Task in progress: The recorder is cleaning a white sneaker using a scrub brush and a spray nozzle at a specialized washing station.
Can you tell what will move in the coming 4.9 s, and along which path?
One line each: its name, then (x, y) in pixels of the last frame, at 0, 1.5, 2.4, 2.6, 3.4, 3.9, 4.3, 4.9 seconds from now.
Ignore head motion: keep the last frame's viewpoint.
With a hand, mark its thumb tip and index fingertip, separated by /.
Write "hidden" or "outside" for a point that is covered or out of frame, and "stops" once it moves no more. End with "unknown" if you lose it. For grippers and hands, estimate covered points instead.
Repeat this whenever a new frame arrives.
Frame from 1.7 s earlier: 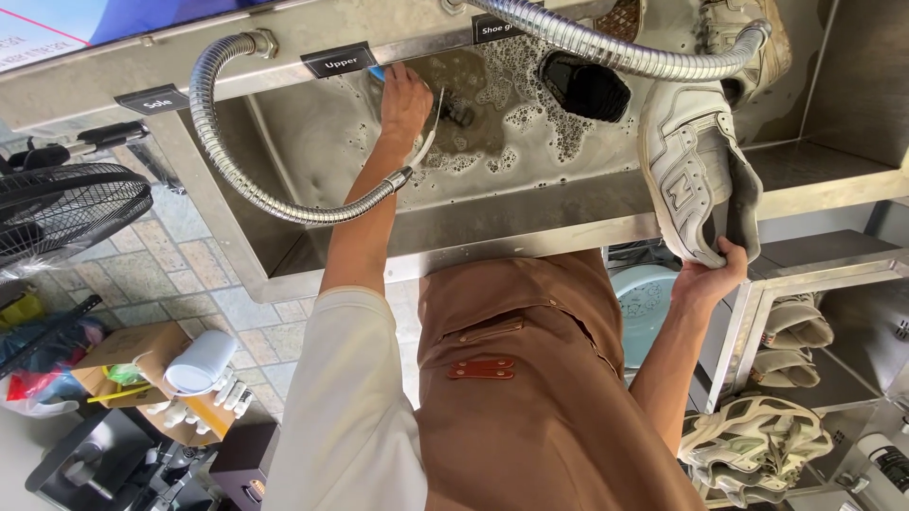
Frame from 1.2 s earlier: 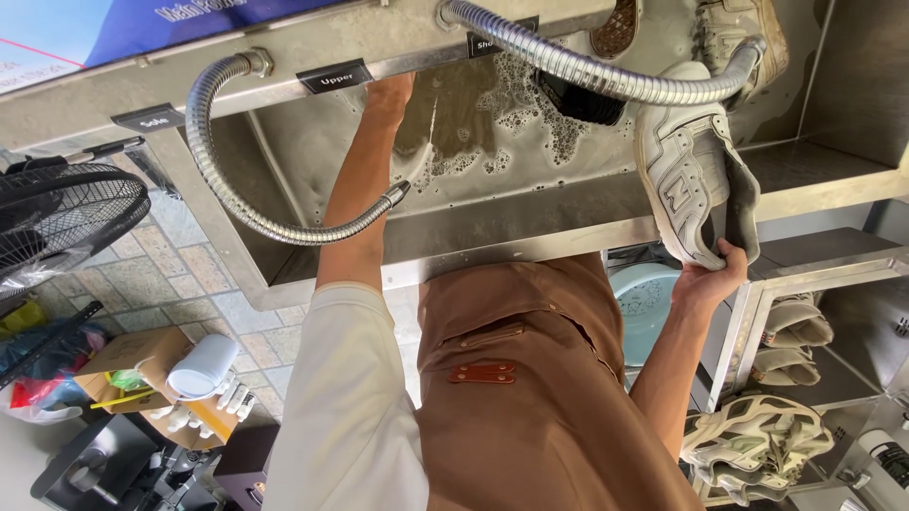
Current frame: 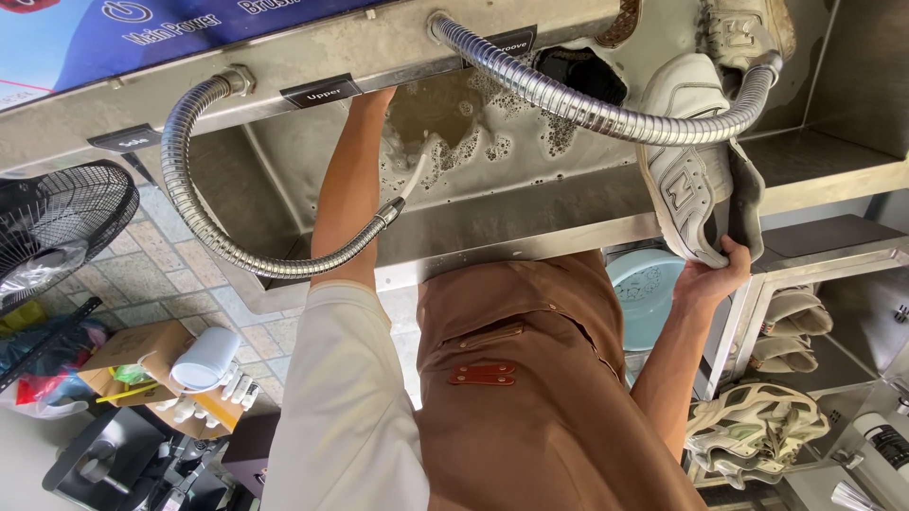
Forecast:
white New Balance sneaker: (696, 163) (699, 144) (687, 154) (684, 144) (730, 137) (704, 186) (704, 174) (700, 159)
left hand: (411, 43)/(401, 14) (424, 209)/(416, 217) (425, 215)/(417, 220) (425, 215)/(417, 219) (431, 213)/(424, 217) stops
right hand: (730, 240)/(724, 219) (730, 228)/(728, 215) (718, 225)/(715, 211) (712, 219)/(708, 213) (756, 246)/(745, 205) (725, 260)/(713, 240) (723, 256)/(716, 241) (723, 244)/(717, 234)

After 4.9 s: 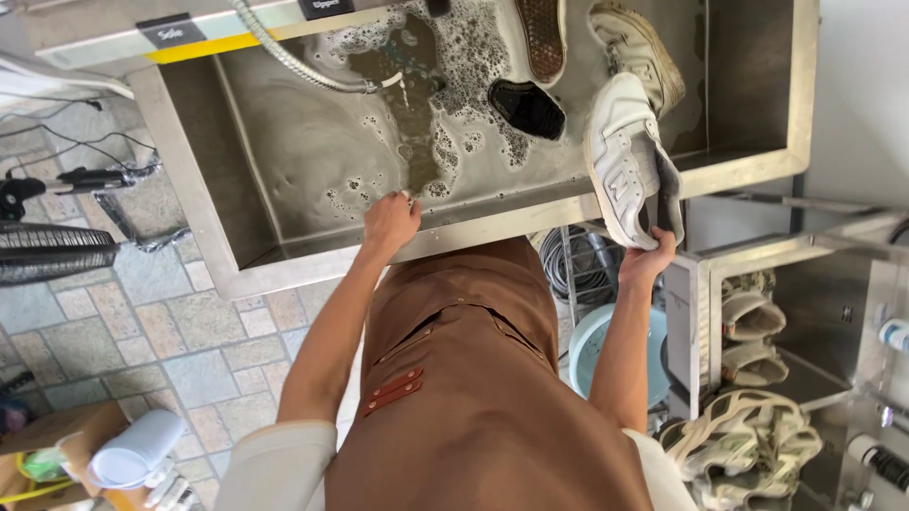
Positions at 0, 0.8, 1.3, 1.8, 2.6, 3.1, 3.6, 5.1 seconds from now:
white New Balance sneaker: (631, 160) (673, 141) (622, 151) (622, 148) (636, 129) (645, 126) (647, 130) (641, 109)
left hand: (414, 205)/(409, 206) (707, 197)/(716, 170) (483, 162)/(484, 144) (391, 195)/(385, 192) (589, 95)/(580, 89) (609, 116)/(586, 103) (621, 99)/(584, 91) (626, 35)/(597, 24)
right hand: (660, 229)/(654, 223) (696, 212)/(689, 191) (656, 222)/(641, 212) (644, 219)/(614, 208) (697, 184)/(677, 172) (701, 187)/(689, 168) (700, 195)/(689, 166) (679, 198)/(663, 183)

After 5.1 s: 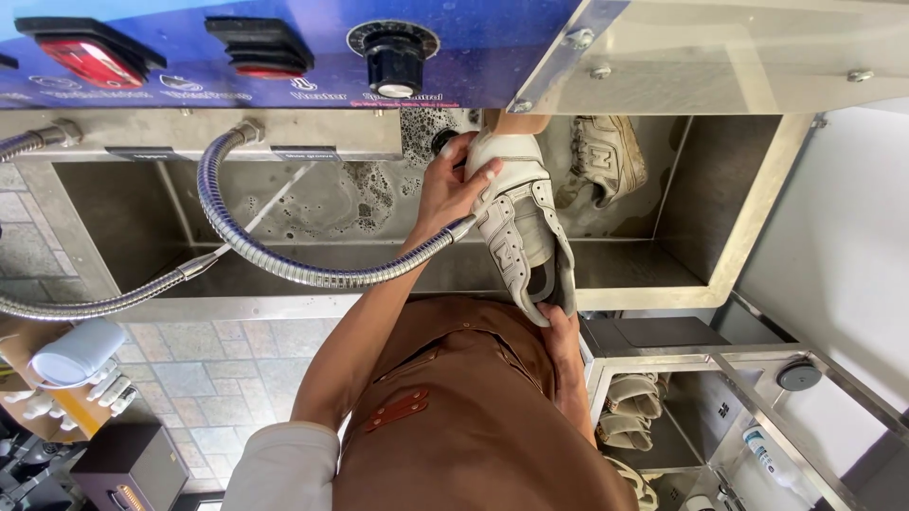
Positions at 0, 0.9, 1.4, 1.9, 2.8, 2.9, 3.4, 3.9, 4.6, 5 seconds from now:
white New Balance sneaker: (521, 220) (515, 222) (519, 223) (527, 229) (528, 250) (521, 237) (501, 227) (498, 225) (480, 222) (464, 214)
left hand: (500, 162)/(484, 134) (489, 166)/(480, 134) (483, 161)/(472, 136) (497, 176)/(490, 146) (512, 267)/(498, 194) (518, 246)/(493, 177) (513, 184)/(489, 149) (519, 181)/(497, 149) (481, 220)/(446, 170) (431, 270)/(407, 209)
right hand: (545, 305)/(543, 279) (533, 314)/(557, 258) (550, 311)/(565, 254) (554, 320)/(572, 259) (544, 318)/(561, 262) (537, 318)/(554, 262) (502, 317)/(517, 271) (489, 318)/(494, 282) (530, 157)/(506, 153) (538, 158)/(506, 142)

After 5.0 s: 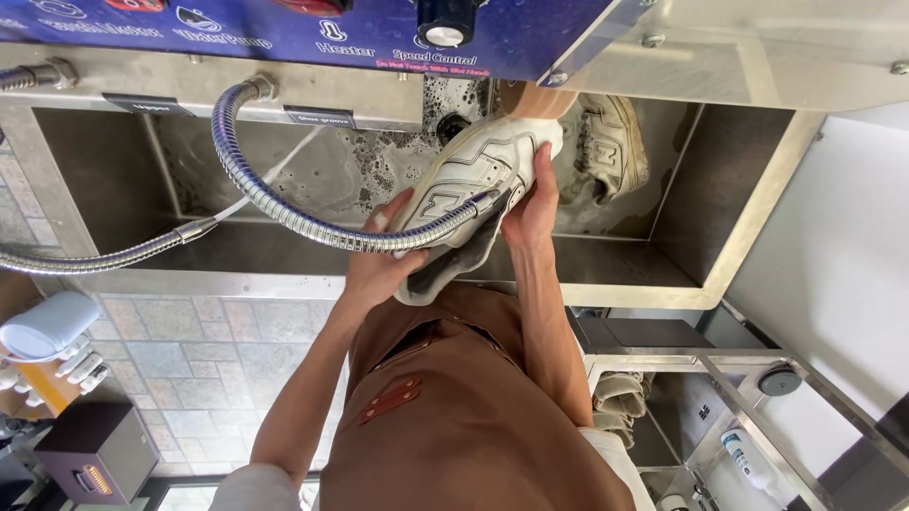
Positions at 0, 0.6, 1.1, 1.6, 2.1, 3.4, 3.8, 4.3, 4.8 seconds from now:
white New Balance sneaker: (469, 202) (453, 184) (457, 170) (465, 169) (486, 156) (496, 190) (530, 167) (544, 166) (523, 167)
left hand: (431, 257)/(410, 192) (397, 222)/(383, 163) (389, 217)/(348, 149) (380, 212)/(348, 134) (399, 195)/(369, 126) (436, 226)/(381, 138) (442, 188)/(423, 131) (453, 183)/(434, 102) (427, 177)/(418, 140)
right hand: (548, 149)/(516, 131) (549, 151)/(521, 129) (567, 147)/(540, 128) (580, 157)/(554, 130) (597, 166)/(572, 138) (607, 215)/(597, 166) (635, 187)/(616, 155) (651, 189)/(632, 156) (622, 188)/(602, 157)

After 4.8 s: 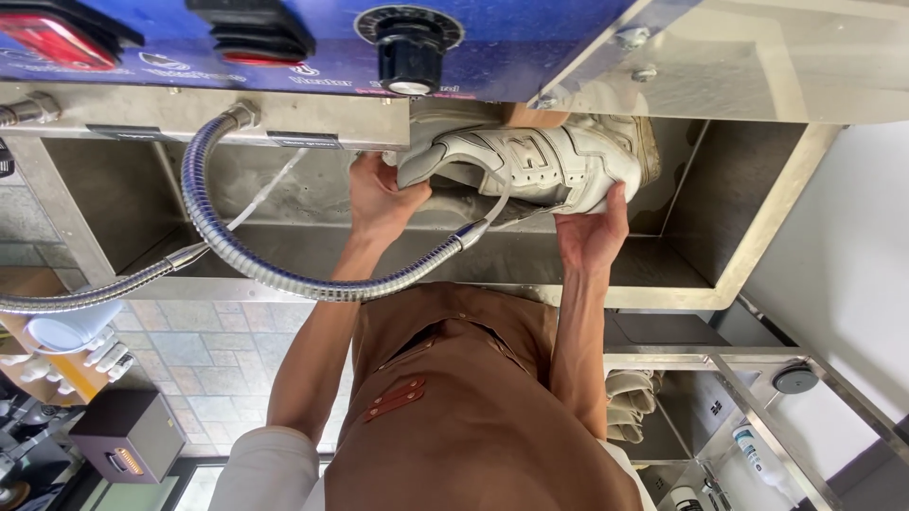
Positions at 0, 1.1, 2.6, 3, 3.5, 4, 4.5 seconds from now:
white New Balance sneaker: (523, 168) (510, 198) (554, 167) (553, 174) (509, 178) (490, 179) (494, 196)
left hand: (425, 182)/(415, 145) (431, 221)/(391, 155) (467, 176)/(442, 106) (486, 167)/(454, 116) (480, 183)/(452, 136) (480, 204)/(454, 153) (499, 270)/(481, 216)
right hand: (624, 186)/(604, 154) (618, 215)/(608, 169) (650, 179)/(647, 161) (636, 215)/(627, 188) (570, 229)/(586, 194) (487, 197)/(510, 135) (498, 172)/(518, 141)

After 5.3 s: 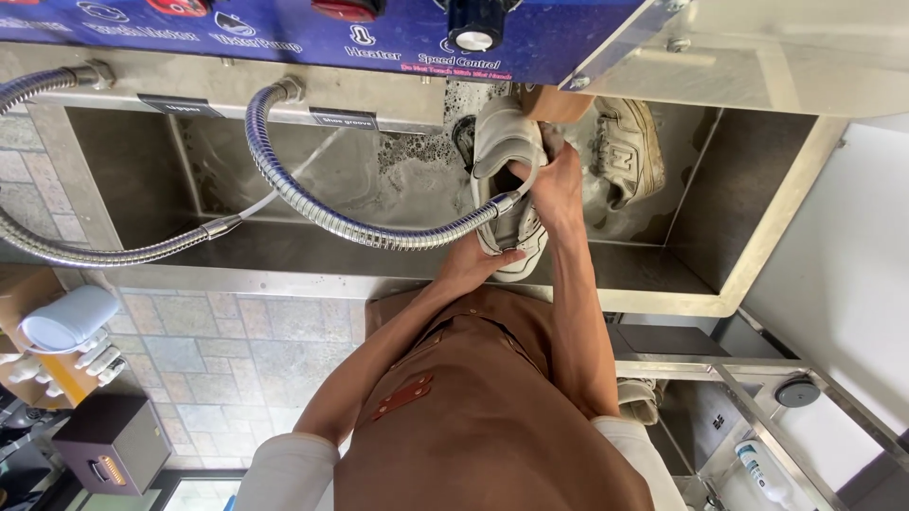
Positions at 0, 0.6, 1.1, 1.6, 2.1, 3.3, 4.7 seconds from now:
white New Balance sneaker: (508, 185) (508, 189) (482, 184) (466, 169) (447, 163) (468, 186) (499, 202)
left hand: (524, 256)/(508, 222) (490, 252)/(463, 208) (439, 224)/(404, 171) (417, 190)/(352, 154) (384, 169)/(336, 147) (402, 212)/(350, 177) (428, 208)/(397, 164)
right hand: (503, 165)/(523, 132) (533, 169)/(539, 139) (536, 175)/(521, 161) (535, 176)/(517, 167) (515, 187)/(505, 179) (528, 202)/(526, 186) (587, 260)/(578, 177)

